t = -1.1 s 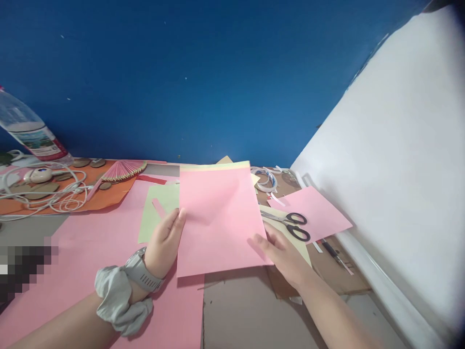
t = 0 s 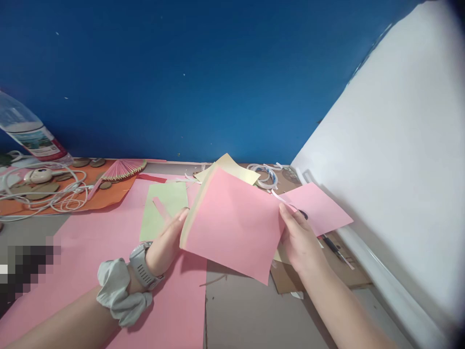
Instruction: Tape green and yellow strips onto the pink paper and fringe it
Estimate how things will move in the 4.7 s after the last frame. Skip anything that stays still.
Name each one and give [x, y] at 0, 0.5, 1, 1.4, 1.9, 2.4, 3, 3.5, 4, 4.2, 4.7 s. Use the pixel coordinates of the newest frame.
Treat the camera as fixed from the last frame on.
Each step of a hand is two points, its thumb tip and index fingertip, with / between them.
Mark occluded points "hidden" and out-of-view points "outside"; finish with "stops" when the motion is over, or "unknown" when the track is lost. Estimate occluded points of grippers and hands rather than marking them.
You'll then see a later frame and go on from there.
pink paper sheet with yellow edge strip: [232, 225] [203, 238] [207, 243] [209, 247] [203, 260] [210, 287] [214, 292] [212, 293] [213, 290] stops
right hand: [281, 203]/[272, 201] [255, 221]/[242, 221] [251, 225]/[241, 230] [246, 231]/[240, 240] [239, 251]/[238, 260] [243, 265]/[229, 261] [230, 270]/[228, 273] [228, 263]/[228, 268] [235, 252]/[251, 272] [232, 253]/[249, 269] [235, 252]/[255, 268]

